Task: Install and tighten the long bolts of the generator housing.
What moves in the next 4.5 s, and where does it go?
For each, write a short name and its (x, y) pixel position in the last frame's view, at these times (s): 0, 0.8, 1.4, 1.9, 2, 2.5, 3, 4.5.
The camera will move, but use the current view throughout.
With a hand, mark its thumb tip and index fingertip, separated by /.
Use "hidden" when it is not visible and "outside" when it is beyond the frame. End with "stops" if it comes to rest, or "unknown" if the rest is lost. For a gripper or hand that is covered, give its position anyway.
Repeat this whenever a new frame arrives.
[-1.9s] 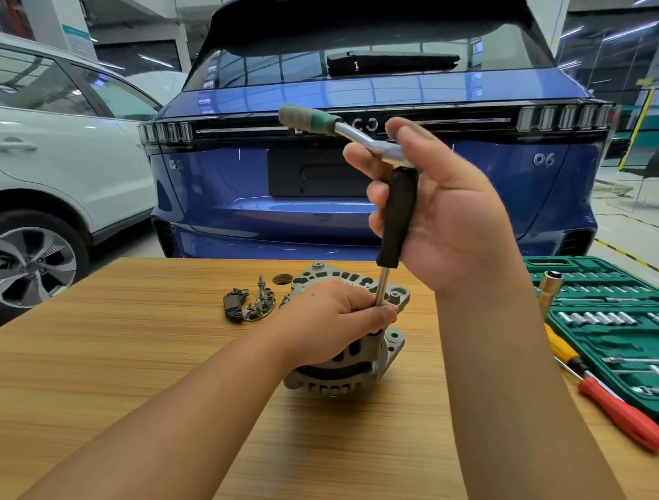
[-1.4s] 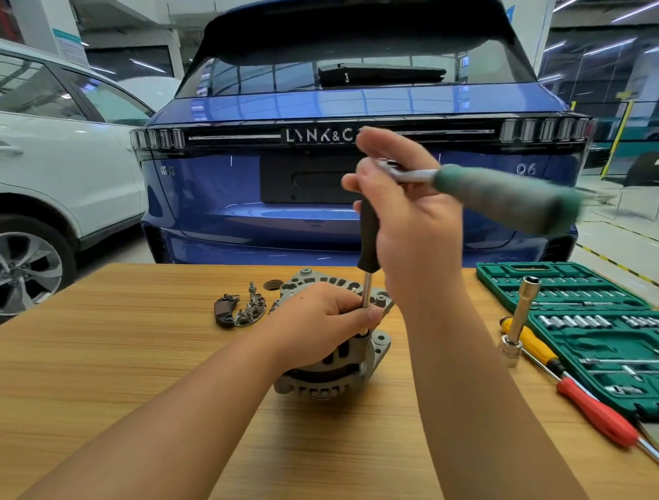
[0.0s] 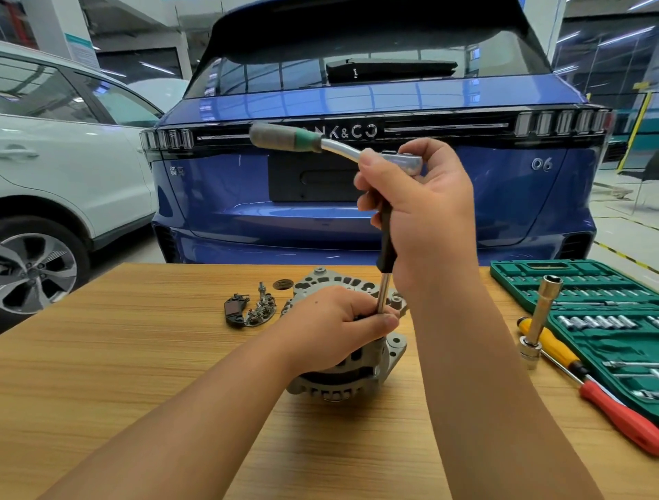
green-handled ratchet wrench with black socket driver extension: (391, 165) (390, 172) (384, 167) (381, 175) (386, 171) (398, 173) (383, 176) (378, 179)
left hand: (397, 313)/(406, 329) (396, 305)/(395, 331) (391, 304)/(386, 333) (396, 305)/(398, 324) (397, 306)/(402, 320) (396, 306)/(394, 323) (393, 301)/(397, 323) (392, 311)/(401, 320)
right hand: (366, 160)/(393, 155) (368, 181)/(365, 162) (354, 159)/(391, 150) (371, 155)/(380, 160) (389, 153)/(363, 165) (403, 167)/(418, 157) (409, 140)/(356, 144) (389, 165)/(356, 141)

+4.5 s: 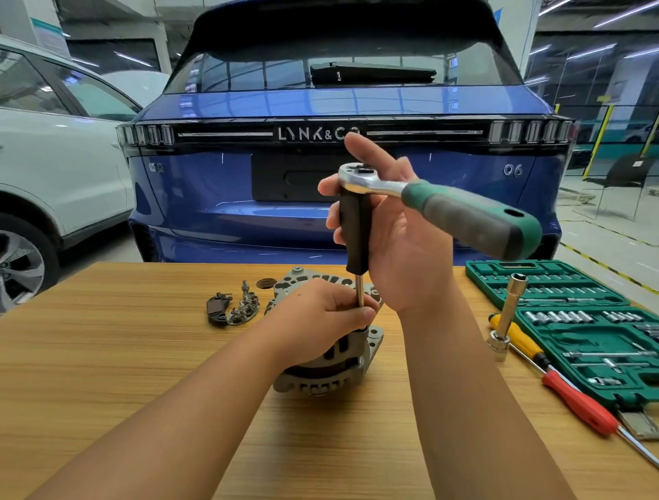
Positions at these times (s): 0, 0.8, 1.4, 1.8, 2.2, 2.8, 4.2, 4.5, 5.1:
green-handled ratchet wrench with black socket driver extension: (360, 181) (366, 177) (360, 179) (388, 179) (354, 186) (371, 175) (374, 175) (379, 178) (383, 181)
right hand: (370, 169)/(340, 146) (332, 173)/(363, 158) (367, 157)/(340, 174) (367, 169)/(386, 161) (366, 172)/(333, 155) (341, 168)/(374, 163) (349, 172)/(379, 164) (348, 166)/(383, 164) (395, 168)/(385, 158)

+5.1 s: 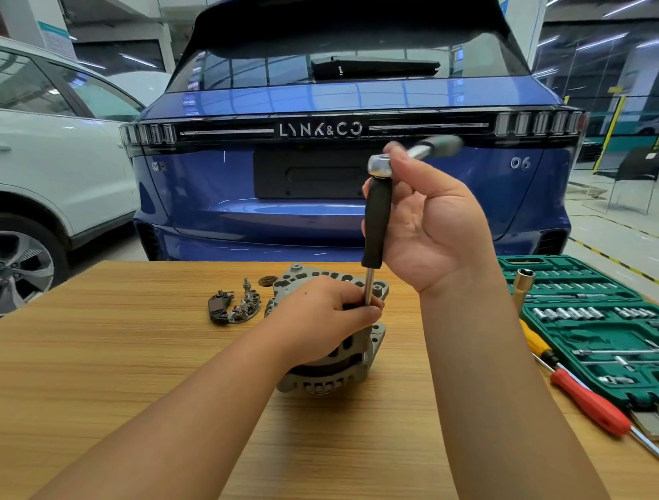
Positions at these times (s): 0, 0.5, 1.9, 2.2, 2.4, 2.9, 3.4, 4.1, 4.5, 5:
green-handled ratchet wrench with black socket driver extension: (381, 173) (362, 178) (374, 174) (369, 175) (378, 172) (389, 174) (376, 172) (358, 180) (366, 169) (366, 173)
left hand: (380, 306)/(390, 305) (379, 295)/(379, 315) (378, 308)/(391, 307) (381, 309)/(393, 311) (381, 310)/(389, 321) (383, 310)/(393, 309) (377, 308)/(388, 306) (376, 301)/(388, 297) (378, 305)/(394, 311) (378, 305)/(390, 304)
right hand: (392, 158)/(382, 149) (377, 171)/(342, 145) (389, 156)/(335, 166) (368, 154)/(341, 165) (338, 159)/(352, 159) (388, 152)/(375, 160) (372, 166)/(392, 158) (352, 173)/(351, 142) (333, 156)/(377, 153) (381, 156)/(336, 165)

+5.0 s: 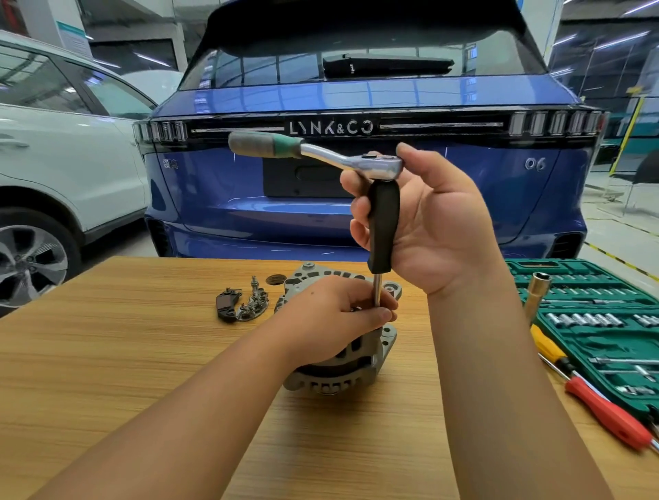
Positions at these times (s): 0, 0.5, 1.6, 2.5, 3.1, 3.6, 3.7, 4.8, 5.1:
green-handled ratchet wrench with black socket driver extension: (379, 171) (384, 174) (384, 167) (379, 176) (382, 176) (392, 177) (397, 181) (388, 180) (379, 175)
right hand: (395, 153)/(348, 163) (392, 163)/(381, 149) (351, 153)/(393, 139) (394, 159)/(351, 164) (392, 156)/(357, 162) (405, 156)/(364, 156) (406, 165)/(359, 155) (404, 141)/(365, 142) (389, 150)/(380, 153)

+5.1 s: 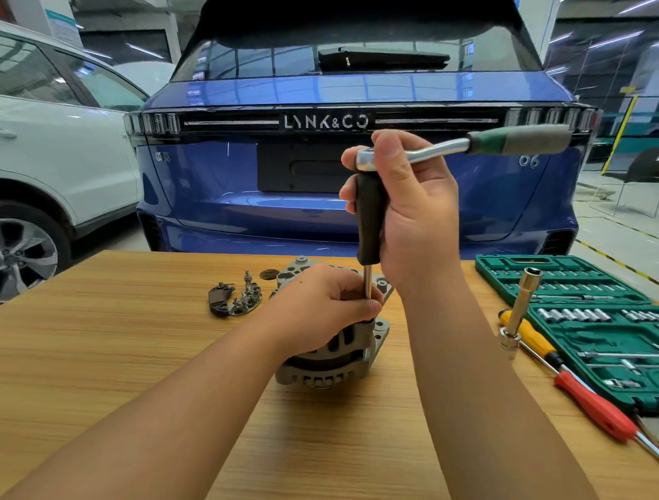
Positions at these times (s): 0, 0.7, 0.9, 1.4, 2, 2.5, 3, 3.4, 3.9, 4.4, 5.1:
green-handled ratchet wrench with black socket driver extension: (371, 167) (371, 170) (374, 167) (379, 169) (380, 170) (380, 170) (368, 168) (376, 178) (411, 169) (368, 178) (366, 177)
left hand: (377, 301)/(387, 304) (378, 301)/(386, 304) (378, 301)/(386, 304) (382, 298)/(381, 310) (381, 296)/(387, 301) (381, 298)/(385, 305) (377, 300)/(384, 304) (378, 302)/(384, 305) (381, 303)/(385, 305) (378, 303)/(377, 296) (380, 303)/(382, 315)
right hand: (381, 141)/(371, 144) (377, 151)/(372, 144) (373, 153)/(375, 145) (361, 146)/(344, 162) (390, 149)/(383, 147) (354, 144)/(363, 147) (345, 189)/(351, 132) (399, 153)/(337, 142) (368, 164)/(368, 149) (403, 154)/(351, 125) (343, 187)/(349, 120)

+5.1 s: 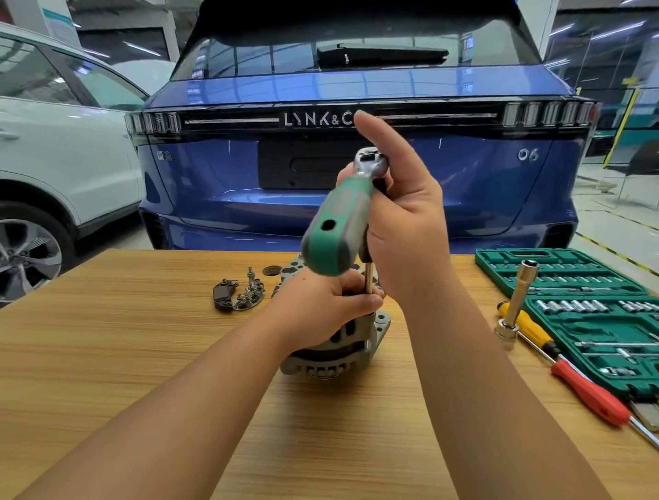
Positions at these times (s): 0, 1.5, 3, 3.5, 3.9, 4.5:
green-handled ratchet wrench with black socket driver extension: (367, 173) (402, 164) (373, 170) (400, 161) (381, 171) (402, 160)
right hand: (344, 183)/(350, 119) (371, 151)/(370, 177) (380, 179)/(352, 127) (361, 161)/(364, 160) (354, 181)/(364, 125) (362, 159)/(367, 143)

